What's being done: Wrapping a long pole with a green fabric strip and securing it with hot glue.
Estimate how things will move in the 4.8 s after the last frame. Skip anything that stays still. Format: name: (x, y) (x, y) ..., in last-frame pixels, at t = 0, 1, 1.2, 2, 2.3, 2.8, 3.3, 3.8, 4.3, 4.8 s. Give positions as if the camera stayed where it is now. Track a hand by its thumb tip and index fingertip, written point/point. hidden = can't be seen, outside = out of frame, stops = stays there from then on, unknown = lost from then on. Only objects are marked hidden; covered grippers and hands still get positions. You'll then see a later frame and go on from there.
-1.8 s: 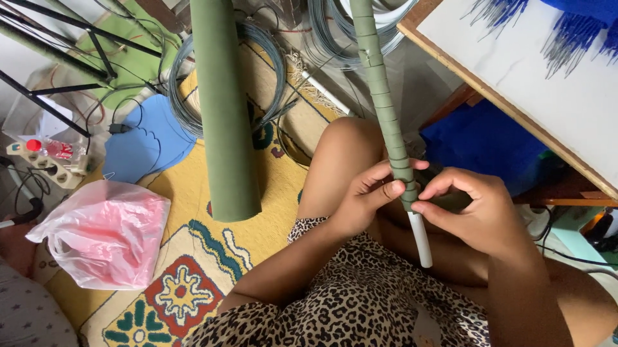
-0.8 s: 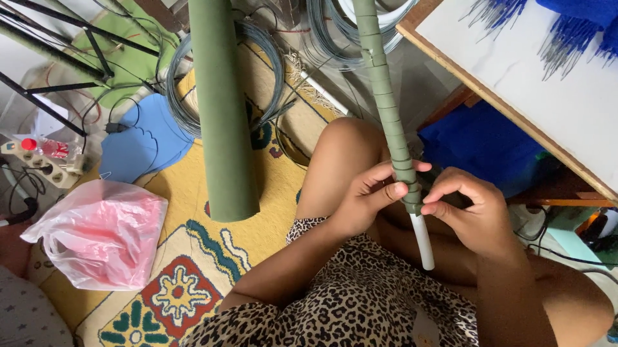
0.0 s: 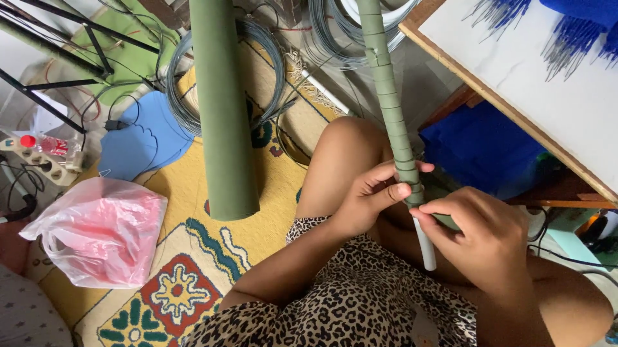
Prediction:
green-wrapped white pole: (396, 125) (393, 127) (393, 126) (401, 126) (401, 128) (408, 126) (415, 127) (418, 117) stops
green fabric strip: (439, 198) (450, 208) (451, 208) (439, 202) (437, 197) (430, 210) (431, 207) (413, 220) stops
left hand: (409, 191)/(426, 170) (407, 190)/(425, 170) (407, 190)/(424, 168) (426, 223)/(440, 170) (434, 223)/(438, 172) (435, 219)/(442, 171) (436, 212)/(448, 167) (436, 205)/(451, 160) (444, 201)/(449, 162) (450, 204)/(447, 175)
right hand: (425, 207)/(433, 211) (419, 212)/(429, 204) (419, 212)/(432, 203) (441, 204)/(452, 195) (428, 195)/(437, 193) (415, 196)/(412, 176) (419, 188)/(401, 174) (432, 214)/(421, 210) (438, 231)/(450, 192) (468, 253)/(448, 198)

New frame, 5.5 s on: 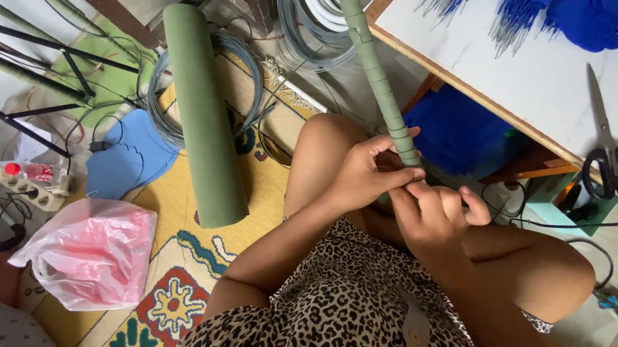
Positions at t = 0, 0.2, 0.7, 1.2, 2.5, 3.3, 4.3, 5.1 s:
green-wrapped white pole: (389, 106) (386, 106) (385, 106) (379, 105) (370, 110) stops
green fabric strip: (383, 204) (385, 214) (393, 224) (424, 227) (443, 214) stops
left hand: (420, 174)/(420, 139) (419, 174)/(417, 139) (410, 178)/(412, 130) (406, 181)/(410, 137) (424, 198)/(410, 136) (413, 197)/(407, 136) (416, 184)/(415, 175) (416, 194)/(415, 177)
right hand: (422, 173)/(404, 190) (412, 183)/(402, 196) (423, 195)/(408, 202) (426, 199)/(436, 200) (416, 183)/(419, 189) stops

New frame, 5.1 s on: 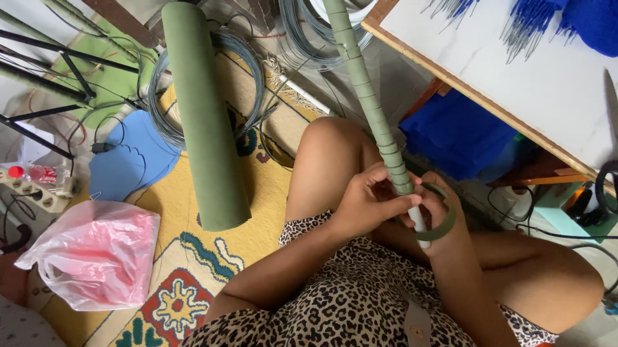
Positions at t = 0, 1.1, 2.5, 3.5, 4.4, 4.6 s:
green-wrapped white pole: (377, 118) (374, 115) (374, 117) (394, 116) (410, 115) (407, 114)
green fabric strip: (448, 220) (447, 217) (470, 224) (462, 226) (408, 217) (407, 228)
left hand: (420, 200)/(419, 183) (193, 111)/(209, 106) (414, 201)/(414, 188) (429, 201)/(430, 182) (440, 179)/(435, 166) (439, 178)/(435, 164)
right hand: (417, 187)/(420, 195) (415, 189)/(418, 195) (470, 180)/(464, 187) (445, 182)/(435, 193) (426, 188)/(423, 201) (437, 193)/(428, 203)

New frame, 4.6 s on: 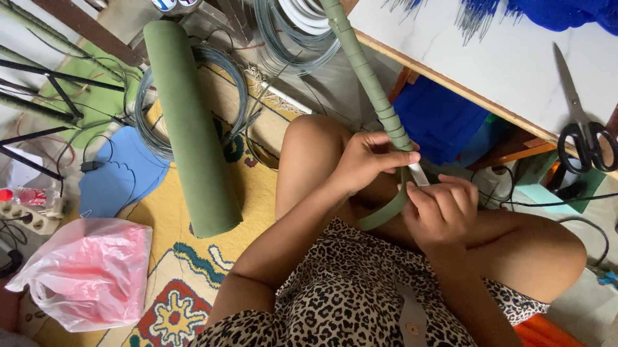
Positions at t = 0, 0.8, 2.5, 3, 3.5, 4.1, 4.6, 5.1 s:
green-wrapped white pole: (380, 102) (378, 104) (362, 74) (367, 91) (367, 95) stops
green fabric strip: (388, 210) (438, 194) (380, 192) (376, 188) stops
orange hot glue gun: hidden hidden hidden (534, 167) (483, 186) (481, 185) (483, 184) (487, 182)
left hand: (416, 160)/(413, 148) (412, 165)/(412, 152) (410, 167)/(417, 150) (403, 163)/(410, 148) stops
right hand: (414, 173)/(406, 184) (441, 166)/(444, 177) unknown

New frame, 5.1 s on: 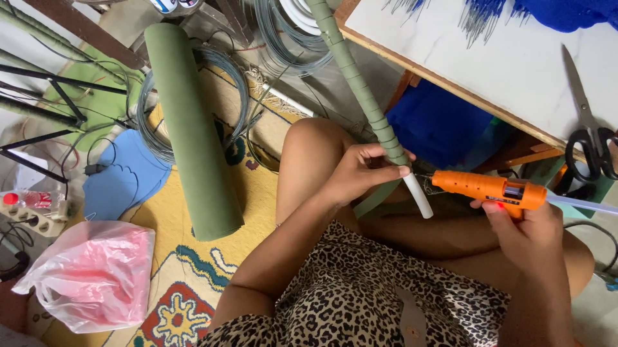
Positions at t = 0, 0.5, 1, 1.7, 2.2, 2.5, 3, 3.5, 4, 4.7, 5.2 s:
green-wrapped white pole: (369, 106) (368, 107) (368, 106) (369, 106) (368, 106) (369, 106) (369, 106) (370, 109) (371, 111) (368, 106) (349, 68)
orange hot glue gun: (491, 191) (487, 190) (489, 190) (489, 191) (492, 196) (490, 194) (493, 201) (497, 197) (491, 193) (491, 204) outside
right hand: (490, 205)/(494, 191) (486, 204)/(487, 200) (486, 206)/(492, 199) (487, 207)/(492, 196) (490, 212)/(499, 196) (488, 209)/(499, 196) (492, 216)/(503, 199) (500, 209)/(493, 202) (494, 207)/(492, 193) (495, 225)/(501, 208) outside

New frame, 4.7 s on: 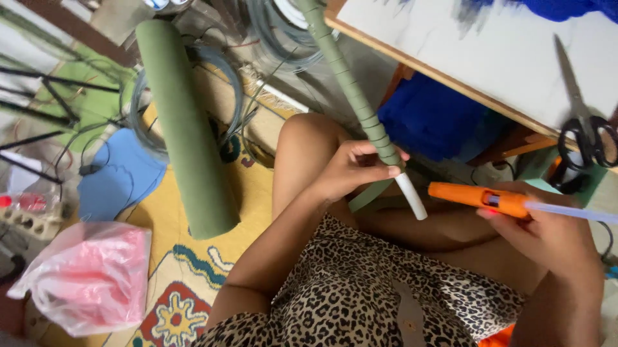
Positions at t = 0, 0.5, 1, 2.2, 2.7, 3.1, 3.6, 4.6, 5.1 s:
green-wrapped white pole: (361, 104) (341, 66) (356, 88) (355, 102) (357, 98) (360, 100) (369, 99) stops
green fabric strip: (368, 195) (378, 194) (378, 194) (450, 213) (449, 216) (438, 222) (440, 182) (387, 229) (448, 243)
orange hot glue gun: (485, 200) outside outside hidden hidden hidden hidden hidden hidden
left hand: (393, 175)/(399, 163) (400, 172)/(408, 157) (408, 168)/(409, 152) (395, 174)/(400, 164) (396, 174)/(403, 155) (399, 179)/(412, 161) (401, 167)/(408, 154) (405, 159)/(410, 147) (400, 169)/(407, 156)
right hand: (490, 221)/(496, 203) outside (609, 134)/(605, 137) (433, 177)/(443, 173) (412, 165)/(408, 169) (407, 174)/(408, 177) (457, 195)/(463, 188) (395, 189)/(390, 193) (432, 189)/(444, 187)

